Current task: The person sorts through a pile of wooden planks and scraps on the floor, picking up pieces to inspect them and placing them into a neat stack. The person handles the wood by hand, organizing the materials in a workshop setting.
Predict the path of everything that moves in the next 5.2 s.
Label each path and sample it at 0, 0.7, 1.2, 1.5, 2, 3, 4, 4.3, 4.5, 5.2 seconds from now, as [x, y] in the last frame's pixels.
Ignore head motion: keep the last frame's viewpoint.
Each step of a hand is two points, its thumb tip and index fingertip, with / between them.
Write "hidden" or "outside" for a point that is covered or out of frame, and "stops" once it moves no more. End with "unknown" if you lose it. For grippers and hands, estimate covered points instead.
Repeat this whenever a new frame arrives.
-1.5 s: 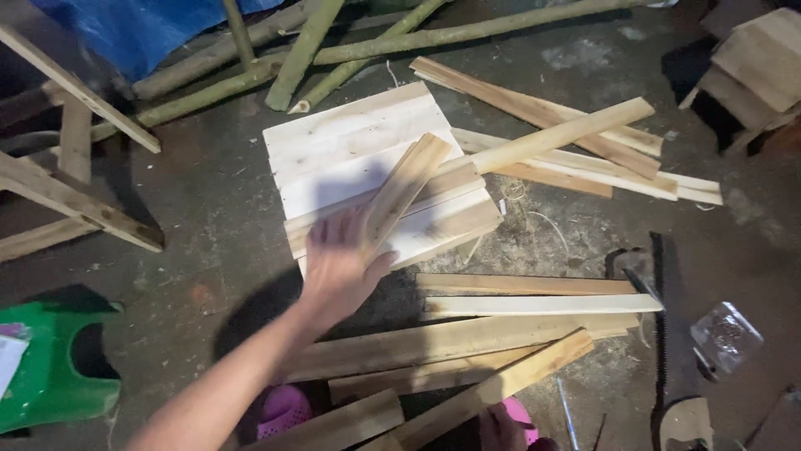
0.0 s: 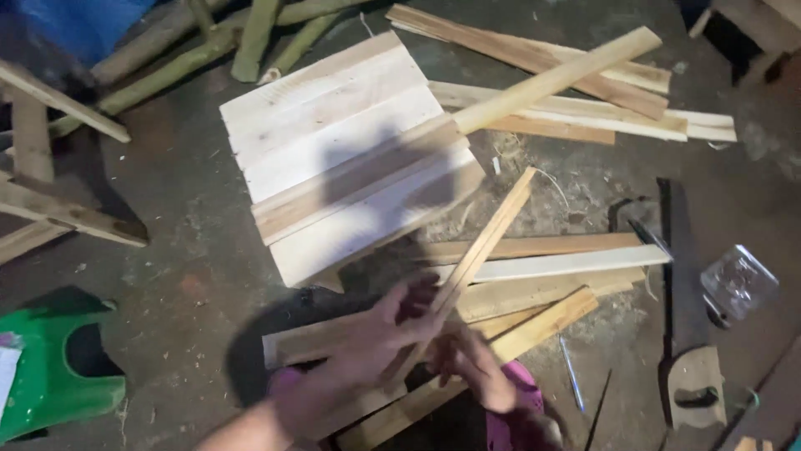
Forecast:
bundle of short wooden slats: [469, 269] [454, 336] [462, 340] [464, 345] [449, 356] [444, 369] [444, 376] stops
short pale wooden plank: [338, 407] [338, 407] [338, 407] [338, 407] [338, 407] [338, 407] [338, 407] [316, 414] [316, 415] [348, 356]
left hand: [440, 320]/[439, 280] [437, 409]/[436, 374] [405, 395]/[405, 397] [401, 398]/[399, 406] [409, 378]/[415, 405] [413, 389]/[423, 402] [377, 366]/[383, 361] [381, 385]/[385, 378] [376, 394]/[369, 361] [373, 374]/[371, 326]
right hand: [454, 352]/[439, 337] [457, 343]/[444, 345] [454, 348]/[447, 365] [460, 354]/[454, 353] [447, 368]/[438, 370] [446, 377]/[439, 371] [442, 384]/[437, 376] [442, 383]/[434, 377] [440, 383]/[435, 379] [441, 386]/[448, 388]

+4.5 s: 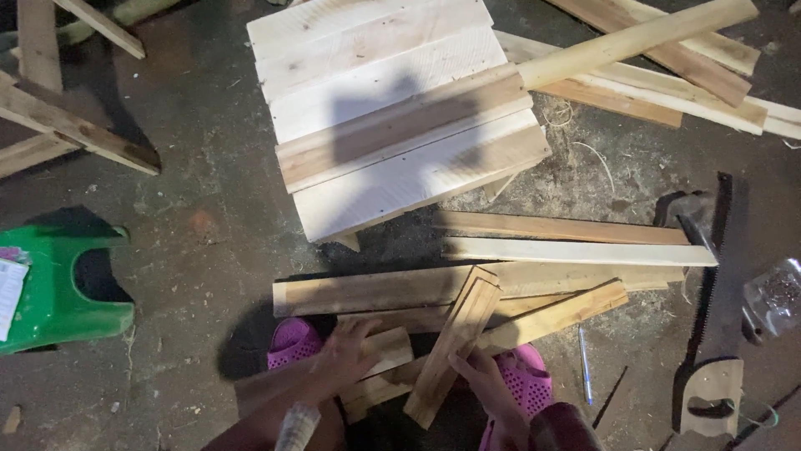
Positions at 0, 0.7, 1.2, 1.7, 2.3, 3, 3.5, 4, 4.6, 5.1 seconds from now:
bundle of short wooden slats: [453, 347] [453, 348] [454, 349] [456, 350] [457, 350] [458, 349] [459, 351] [460, 351] [459, 353] [595, 340]
short pale wooden plank: [324, 371] [365, 317] [388, 295] [426, 233] [429, 222] [428, 218] [430, 219] [432, 219] [429, 224] [407, 338]
short wide wooden plank: hidden [362, 331] [374, 317] stops
left hand: [383, 356]/[379, 323] [382, 336]/[385, 288] [414, 313]/[415, 262] [424, 241]/[452, 204] [430, 232]/[456, 196] [435, 235]/[454, 195] [433, 238]/[456, 197] [433, 239]/[455, 198] [422, 243]/[455, 198] [431, 333]/[436, 301]
right hand: [451, 355]/[445, 350] [450, 357]/[457, 361] [452, 357]/[446, 352] [454, 360]/[448, 351] [458, 359]/[453, 359] [456, 360]/[450, 349] [455, 362]/[456, 368] [459, 362]/[452, 352] [460, 363]/[454, 356] [586, 351]/[580, 357]

